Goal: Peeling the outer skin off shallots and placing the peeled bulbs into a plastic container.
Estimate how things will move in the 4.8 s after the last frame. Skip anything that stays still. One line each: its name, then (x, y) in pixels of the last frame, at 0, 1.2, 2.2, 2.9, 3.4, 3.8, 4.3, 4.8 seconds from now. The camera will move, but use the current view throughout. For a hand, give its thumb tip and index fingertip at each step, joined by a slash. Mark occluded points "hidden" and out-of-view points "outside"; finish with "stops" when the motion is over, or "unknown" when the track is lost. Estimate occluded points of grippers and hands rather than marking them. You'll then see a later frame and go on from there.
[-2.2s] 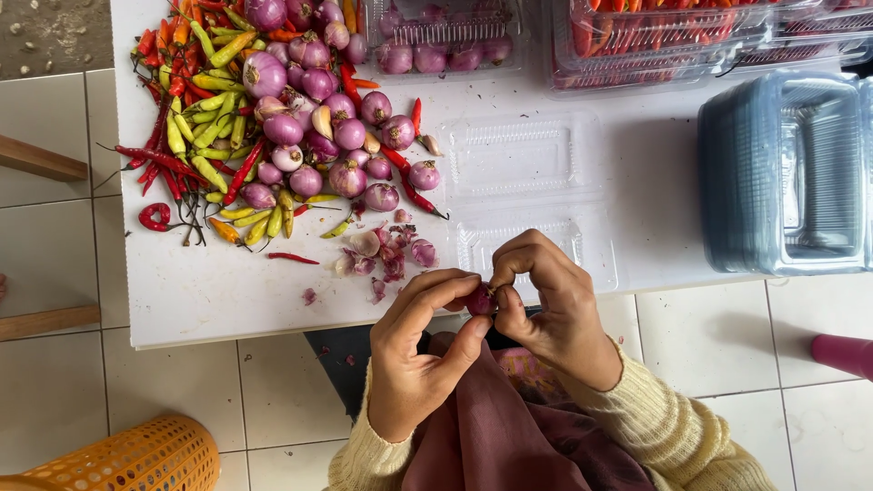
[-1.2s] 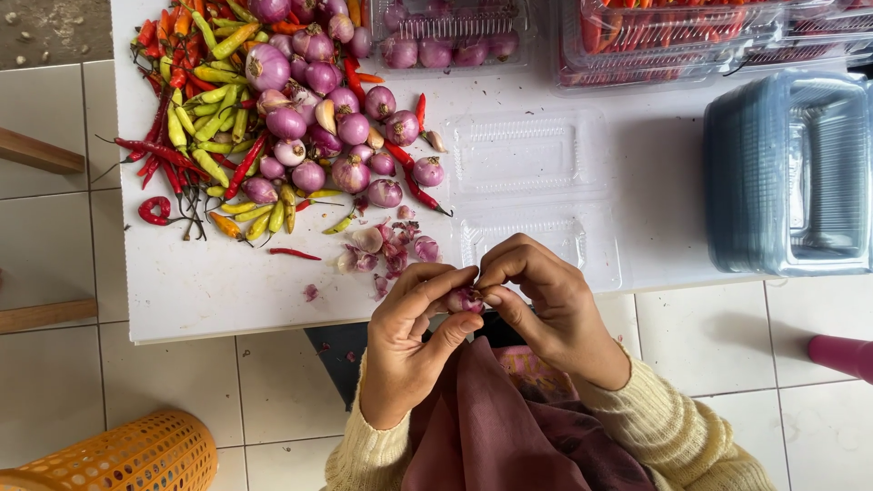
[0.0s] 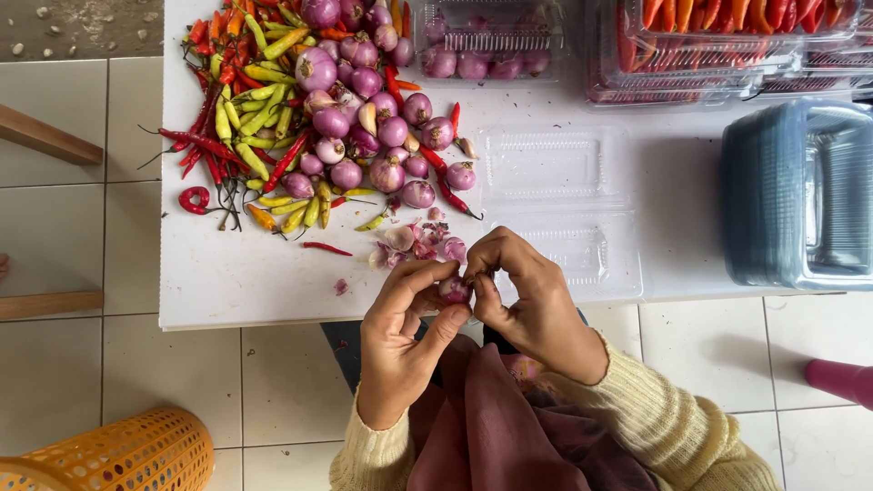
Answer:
small dark purple shallot: (454, 289) (426, 281) (383, 260) (394, 264) (409, 272) (417, 273) stops
left hand: (463, 309)/(451, 264) (412, 288)/(433, 251) (380, 273)/(378, 237) (407, 275)/(387, 240) (407, 282)/(403, 249) (415, 285)/(410, 252) (413, 286)/(412, 256) (414, 287)/(417, 257)
right hand: (482, 276)/(474, 276) (442, 284)/(443, 282) (447, 262)/(424, 236) (433, 265)/(434, 253) (430, 275)/(432, 268) (440, 274)/(440, 274) (432, 284)/(438, 278) (441, 283)/(440, 280)

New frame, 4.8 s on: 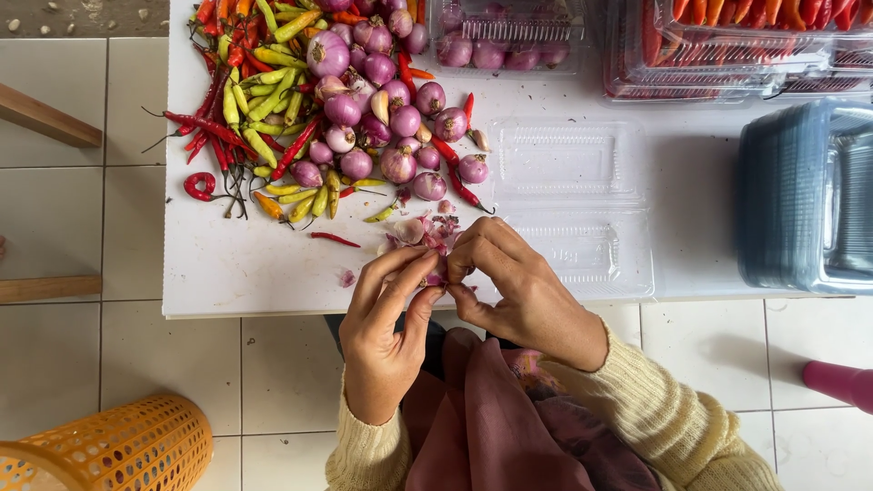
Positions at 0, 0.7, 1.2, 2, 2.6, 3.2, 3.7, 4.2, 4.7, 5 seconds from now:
small dark purple shallot: (434, 273) (410, 266) (431, 278) (525, 240) (518, 230) stops
round purple shallot: (428, 185) (428, 185) (428, 185) (428, 185) (428, 185) (437, 187) (472, 261) (502, 270) (531, 268) (554, 254)
left hand: (428, 284)/(433, 254) (394, 277)/(405, 244) (410, 276)/(427, 260) (513, 288)/(498, 255) (457, 239)/(457, 223) (454, 199)/(429, 171) (454, 266)/(455, 238) (488, 274)/(488, 254) (521, 287)/(510, 244) (514, 264)/(500, 234)
right hand: (455, 280)/(456, 278) (453, 259)/(450, 250) (450, 269)/(444, 262) (535, 231)/(532, 233) (552, 224)/(540, 217) (487, 260)/(490, 260) (474, 283)/(479, 234) (509, 287)/(511, 244) (546, 286)/(544, 244) (558, 272)/(563, 232)

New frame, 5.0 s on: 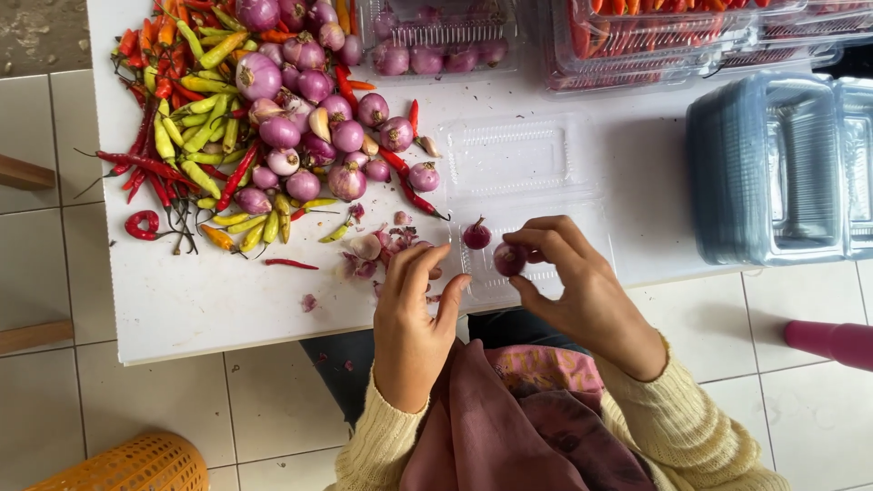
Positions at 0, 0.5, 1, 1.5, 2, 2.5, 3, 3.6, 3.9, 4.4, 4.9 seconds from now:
round purple shallot: (509, 258) (479, 267) stops
light purple shallot: (423, 176) (423, 176) (423, 176) (395, 203) (375, 289) (367, 284) (352, 278) (501, 277) (529, 249) (504, 236) (499, 236)
left hand: (465, 275)/(447, 246) (459, 275)/(451, 249) (339, 280)/(357, 264) (346, 281)/(330, 245) (379, 305)/(366, 260) (343, 300)/(354, 258) (336, 300)/(332, 262) (464, 302)/(431, 266) (460, 279)/(451, 256) (459, 276)/(452, 250) (353, 312)/(375, 244)
right hand: (511, 277)/(510, 238) (485, 281)/(483, 258) (427, 194)/(421, 176) (404, 226)/(384, 184) (377, 311)/(373, 274) (387, 295)/(385, 287) (393, 278)/(364, 241) (503, 300)/(498, 261) (529, 266)/(533, 234) (509, 252)/(515, 225) (450, 234)/(441, 208)

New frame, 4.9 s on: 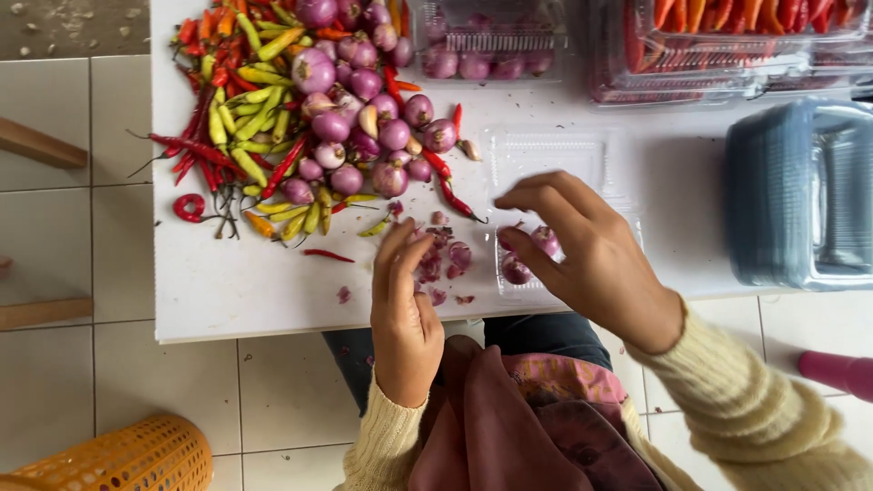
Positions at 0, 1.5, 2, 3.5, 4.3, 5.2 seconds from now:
large pinkish shallot: (389, 179) (490, 286) (482, 295) (469, 300) (469, 293) (451, 290)
left hand: (398, 302)/(429, 237) (498, 318)/(477, 283) (507, 321)/(470, 284) (499, 323)/(447, 284) (454, 304)/(453, 269) (446, 294)/(450, 269)
right hand: (506, 231)/(501, 205) (517, 307)/(501, 249) (516, 291)/(497, 268) (501, 280)/(482, 274) (520, 259)/(486, 253) (467, 309)/(479, 298)

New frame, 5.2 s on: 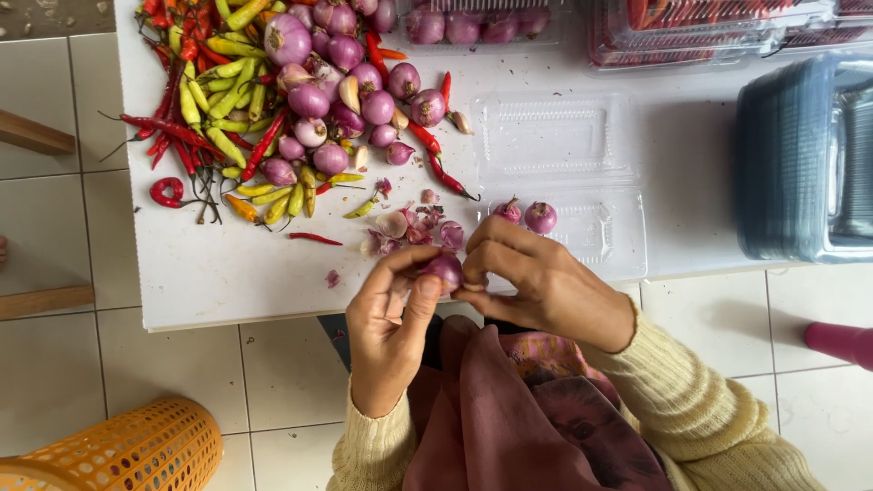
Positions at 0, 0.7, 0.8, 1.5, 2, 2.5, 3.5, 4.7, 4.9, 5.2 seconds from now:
large pinkish shallot: (442, 273) (389, 247) (390, 248) (447, 273) (445, 275) (441, 269) (431, 262) (398, 272) (401, 270) (380, 260)
left hand: (433, 279)/(437, 251) (377, 258)/(365, 233) (376, 259)/(365, 238) (450, 294)/(431, 257) (448, 291)/(432, 262) (441, 287)/(429, 256) (428, 276)/(423, 241) (390, 288)/(386, 250) (390, 278)/(392, 244) (353, 263)/(375, 248)
right hand: (456, 294)/(468, 283) (428, 238)/(419, 213) (427, 242)/(404, 216) (458, 298)/(448, 268) (459, 303)/(452, 274) (454, 298)/(449, 272) (459, 236)/(465, 224) (443, 217)/(423, 201) (440, 235)/(407, 200) (434, 217)/(418, 178)

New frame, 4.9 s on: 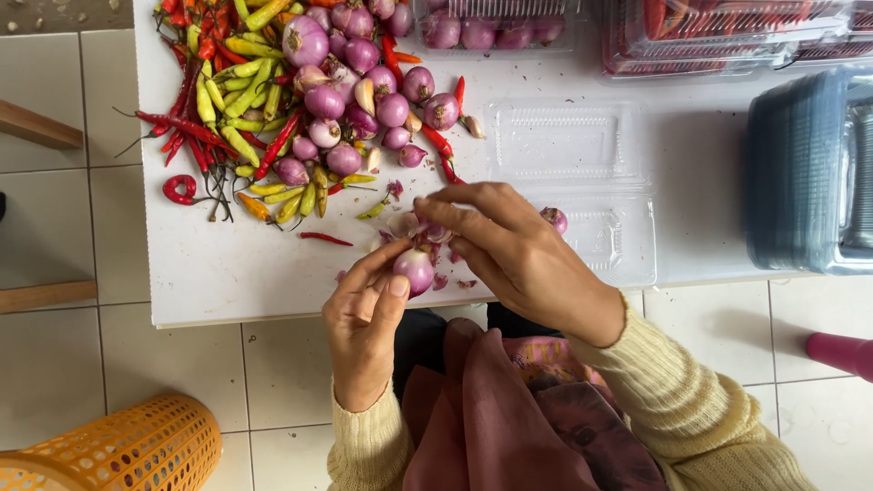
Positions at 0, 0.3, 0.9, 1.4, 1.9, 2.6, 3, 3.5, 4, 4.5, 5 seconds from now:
large pinkish shallot: (412, 271) (392, 261) (488, 281) (605, 226) (586, 220) stops
plump purple shallot: (342, 160) (342, 160) (342, 160) (342, 160) (342, 160) (342, 160) (342, 160) (361, 162) (441, 229) (459, 246) (460, 258)
left hand: (402, 279)/(404, 246) (367, 263)/(388, 249) (460, 292)/(448, 272) (386, 280)/(394, 215) (414, 250)/(420, 222) (455, 269)/(443, 263) (361, 295)/(362, 236) (332, 303)/(313, 244) (438, 270)/(410, 224) (461, 273)/(438, 233) (473, 278)/(448, 256)
right hand: (455, 238)/(423, 202) (447, 220)/(433, 181) (469, 307)/(463, 257) (601, 239)/(611, 212) (617, 221)/(617, 212) (459, 260)/(481, 255) (375, 179)/(324, 165) (366, 166)/(346, 155) (445, 263)/(427, 209) (484, 266)/(491, 248) (497, 272)/(496, 266)

